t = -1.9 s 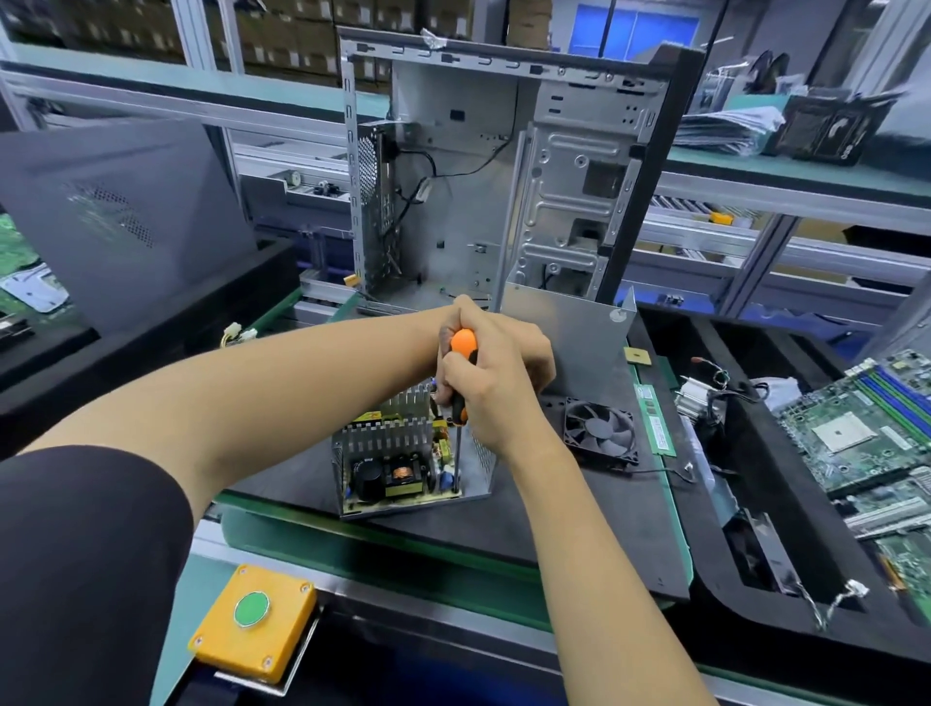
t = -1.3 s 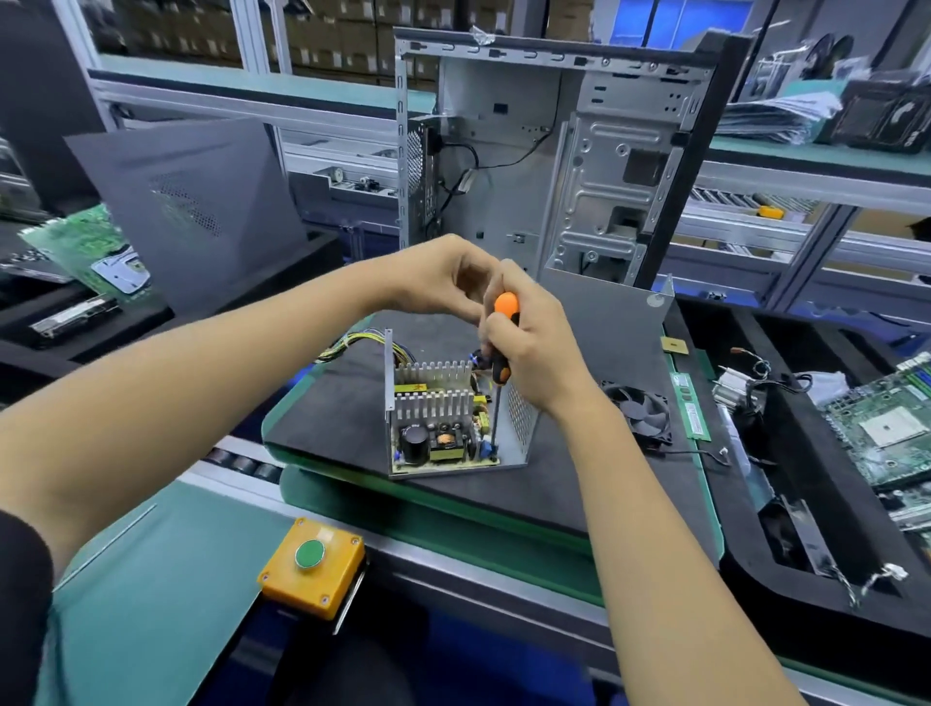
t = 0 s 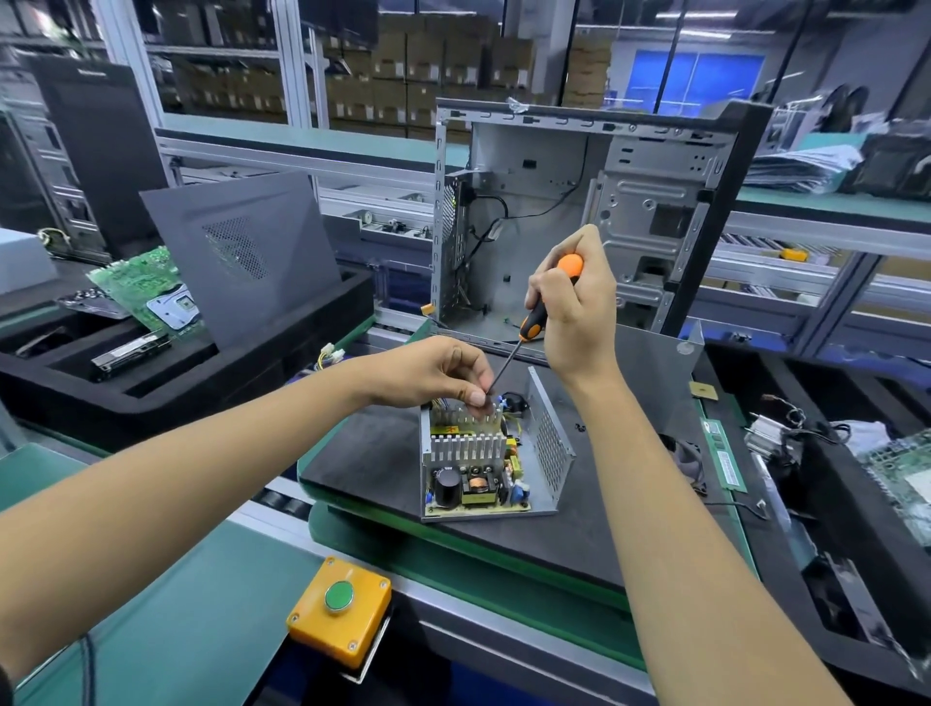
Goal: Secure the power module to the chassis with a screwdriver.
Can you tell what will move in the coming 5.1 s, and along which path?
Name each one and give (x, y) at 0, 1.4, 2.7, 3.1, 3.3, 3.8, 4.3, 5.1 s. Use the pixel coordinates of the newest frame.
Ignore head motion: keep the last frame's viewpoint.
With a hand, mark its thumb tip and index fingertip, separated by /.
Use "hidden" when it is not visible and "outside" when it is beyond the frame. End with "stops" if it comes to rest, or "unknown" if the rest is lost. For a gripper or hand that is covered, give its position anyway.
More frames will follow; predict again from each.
orange and black screwdriver: (535, 323) (529, 322) (453, 418) (449, 420) (446, 421) (443, 423) stops
left hand: (484, 399)/(484, 392) (481, 404)/(490, 377) (451, 416)/(454, 412) (441, 416)/(449, 404) (434, 421)/(455, 409) (438, 415)/(455, 410) (427, 414)/(446, 414) (453, 448)/(448, 434)
right hand: (542, 277)/(550, 267) (530, 281)/(540, 272) (440, 376)/(449, 371) (436, 377)/(443, 373) (432, 380)/(440, 374) (426, 381)/(430, 376) (420, 387)/(428, 378) (416, 401)/(430, 379)

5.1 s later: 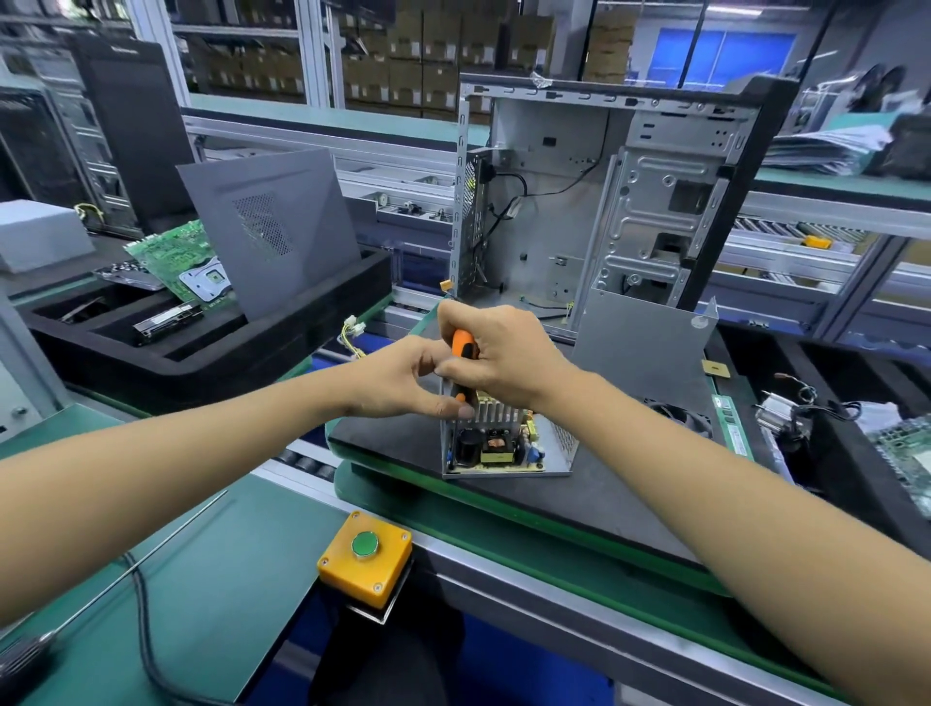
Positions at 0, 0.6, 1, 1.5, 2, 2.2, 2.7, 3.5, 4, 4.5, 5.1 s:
left hand: (474, 408)/(469, 396) (476, 413)/(474, 391) (473, 413)/(479, 375) (469, 410)/(482, 369) (469, 411)/(471, 374) (469, 416)/(485, 365) (474, 404)/(478, 379) (475, 407)/(462, 393) (468, 413)/(482, 375) (472, 400)/(480, 372) (469, 402)/(476, 384)
right hand: (441, 362)/(454, 342) (450, 376)/(457, 360) (462, 366)/(449, 352) (463, 364)/(441, 358) (466, 369)/(443, 356) (458, 372)/(430, 364) (465, 373)/(437, 369) (457, 373)/(449, 371) (457, 376)/(426, 374) (463, 377)/(425, 372) (464, 375)/(429, 364)

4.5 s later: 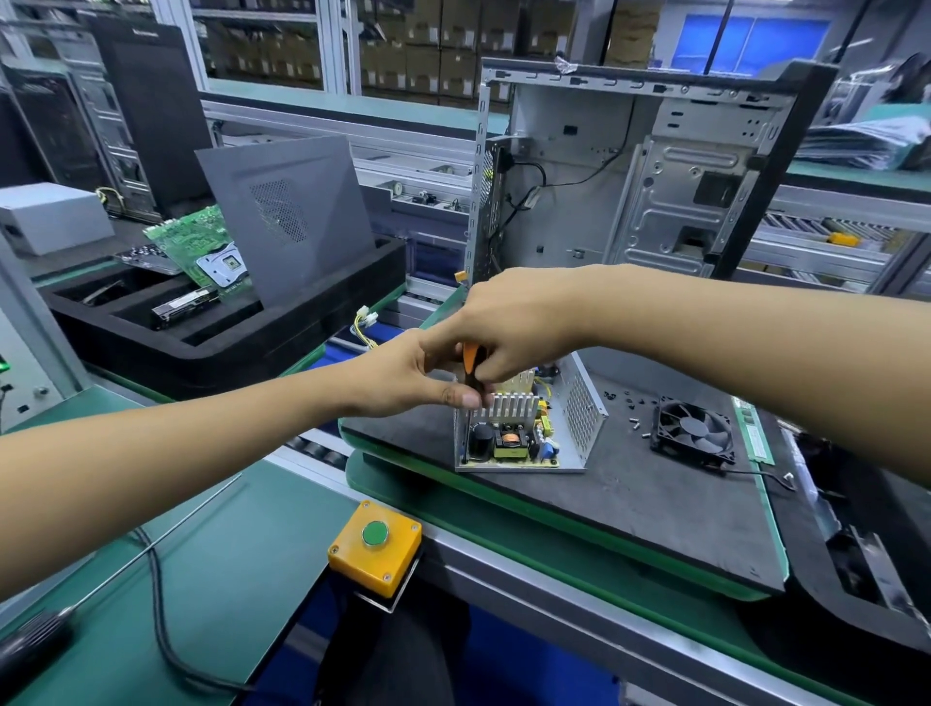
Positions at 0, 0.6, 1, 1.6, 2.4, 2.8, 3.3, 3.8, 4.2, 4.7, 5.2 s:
left hand: (487, 394)/(496, 366) (484, 395)/(491, 377) (487, 399)/(493, 372) (489, 400)/(488, 371) (477, 382)/(490, 369) (474, 374)/(484, 378) (467, 392)/(495, 355) (469, 405)/(483, 388) (476, 404)/(490, 362) (469, 402)/(483, 375) (476, 401)/(495, 398)
right hand: (478, 370)/(440, 363) (480, 368)/(444, 356) (473, 371)/(462, 365) (478, 366)/(459, 363) (465, 364)/(469, 352) (473, 367)/(455, 359) (464, 378)/(428, 371) (466, 379)/(444, 346) (466, 369)/(450, 370) (471, 372)/(436, 378) (465, 378)/(444, 355)

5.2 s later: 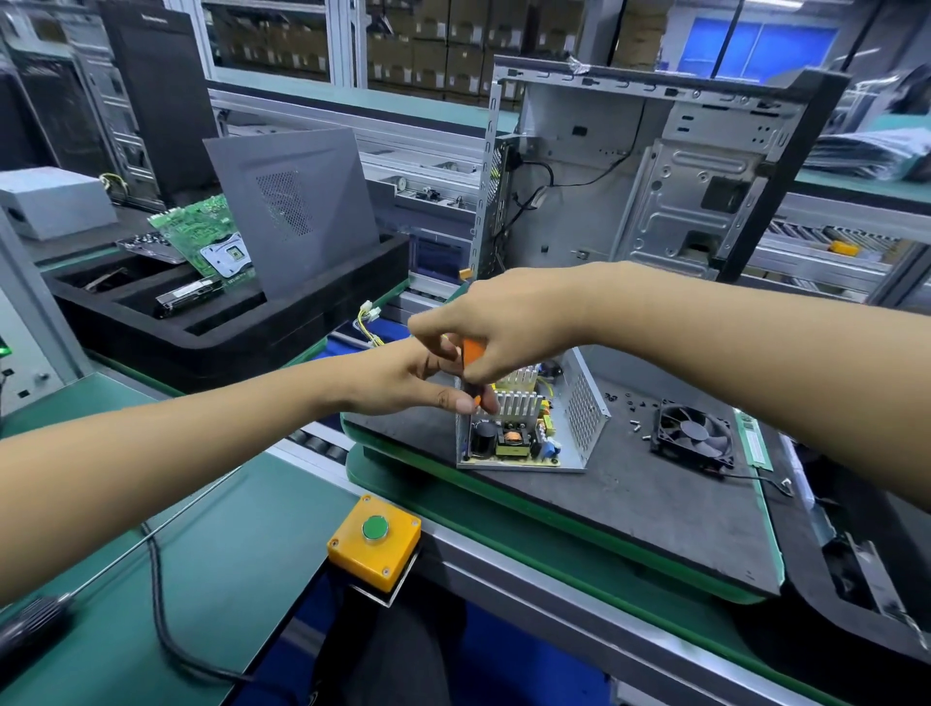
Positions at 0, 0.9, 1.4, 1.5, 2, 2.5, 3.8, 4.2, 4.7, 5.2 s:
orange and black screwdriver: (474, 381) (470, 386) (503, 370) (530, 347) (590, 325) (604, 354) (579, 358) (565, 358) (577, 359) (635, 304)
open power supply module with cables: (527, 415) (527, 415) (527, 415) (527, 415) (527, 415) (519, 411) (494, 366) (491, 373) (497, 375) (496, 379)
left hand: (481, 399)/(500, 396) (483, 403)/(490, 394) (446, 426)/(503, 366) (436, 413)/(518, 370) (536, 317)/(569, 315) (544, 350)/(552, 356) (441, 325)/(434, 322) (434, 347)/(424, 354) (459, 354)/(435, 338) (587, 334)/(578, 331)
right hand: (470, 375)/(451, 352) (465, 369)/(461, 362) (502, 350)/(499, 345) (525, 332)/(520, 327) (585, 290)/(592, 301) (617, 340)/(619, 347) (590, 379)/(585, 349) (578, 383)/(567, 350) (597, 372)/(603, 358) (643, 288)/(655, 297)

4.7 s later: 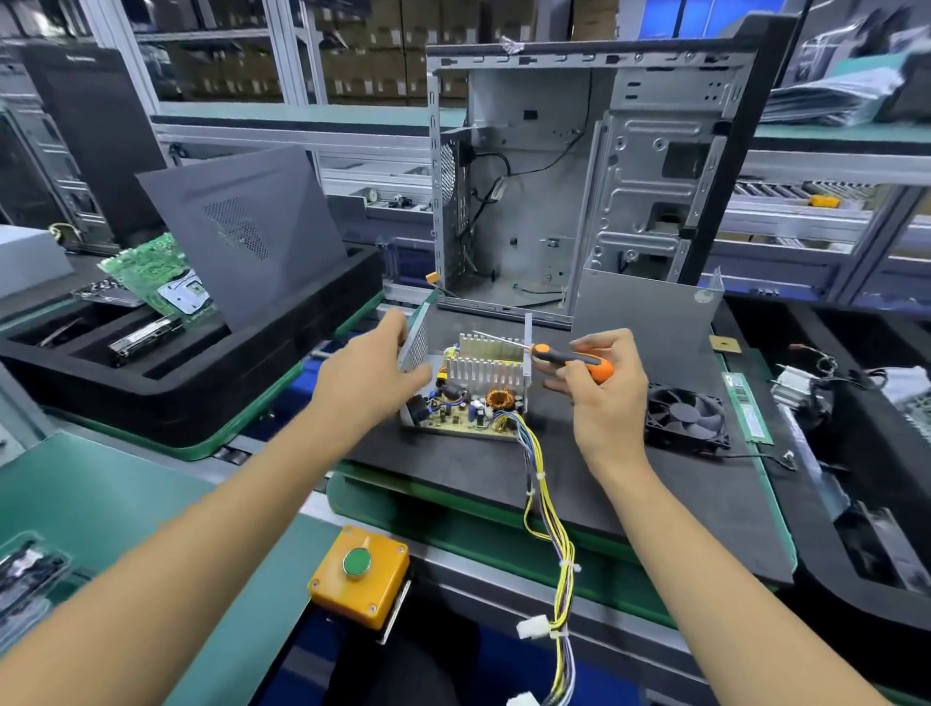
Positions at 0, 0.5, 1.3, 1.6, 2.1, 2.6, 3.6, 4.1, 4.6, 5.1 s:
orange and black screwdriver: (548, 354) (603, 287) (604, 286) (608, 287) (606, 278) (589, 281) (579, 283) (579, 283) (580, 283) (588, 282)
left hand: (426, 364)/(397, 351) (556, 326)/(547, 324) (585, 385)/(589, 377) (579, 384)/(587, 378) (536, 305)/(525, 293) (507, 317)/(509, 311) (505, 320)/(513, 311) (508, 324)/(514, 306) (507, 318)/(517, 302) (481, 264)/(464, 279)
right hand: (571, 365)/(575, 349) (609, 269)/(623, 277) (590, 274)/(604, 269) (593, 274)/(611, 270) (610, 253)/(626, 258) (605, 258)/(620, 261) (595, 259)/(607, 265) (590, 254)/(602, 263) (593, 256)/(604, 264) (601, 259)/(613, 265)

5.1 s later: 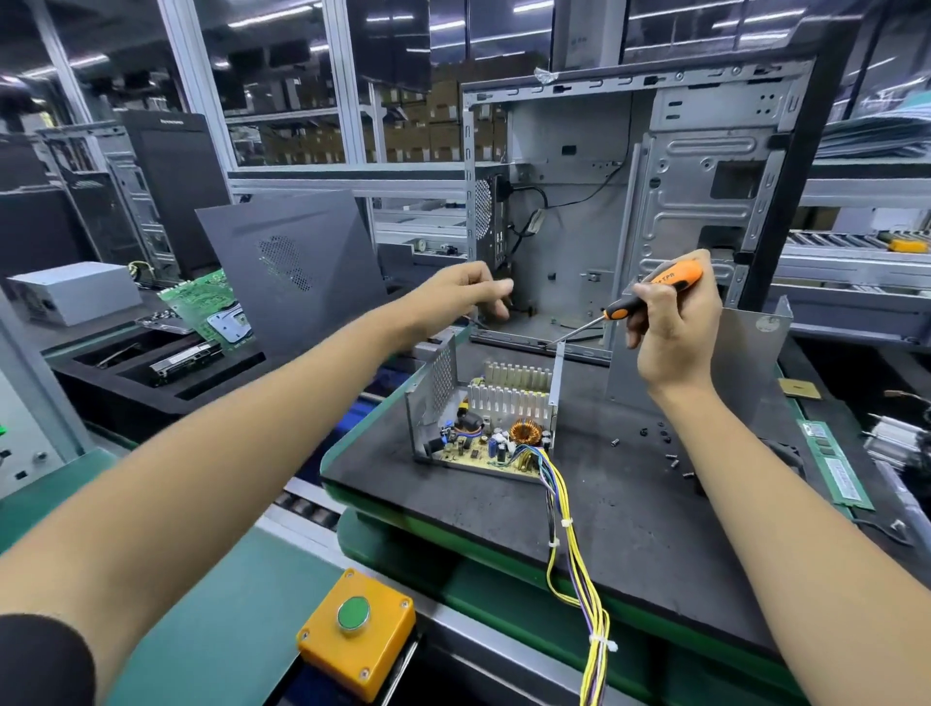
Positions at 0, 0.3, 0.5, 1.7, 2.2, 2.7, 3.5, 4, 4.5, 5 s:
orange and black screwdriver: (627, 304) (619, 306) (624, 304) (544, 320) (511, 336) (495, 358) (489, 373) stops
open power supply module with cables: (489, 413) (489, 413) (489, 413) (487, 418) (499, 423) (509, 429) stops
small screw: (560, 341) (540, 345) (541, 343) (477, 398) (468, 429) hidden hidden hidden hidden hidden
left hand: (510, 288)/(492, 304) (448, 442)/(448, 406) (447, 464)/(444, 420) (422, 412)/(454, 381) (439, 404)/(469, 368) (466, 363)/(478, 364) (495, 400)/(502, 392) (491, 401)/(505, 393) (491, 409)/(497, 400) (496, 421)/(489, 412)
right hand: (642, 279)/(656, 285) (638, 276)/(650, 282) (643, 274)/(659, 278) (547, 283)/(559, 280) (502, 297)/(515, 287) (482, 327)/(491, 324) (470, 343)/(490, 336) (468, 345)/(489, 338) (466, 351)/(476, 336) (471, 333)/(492, 334)

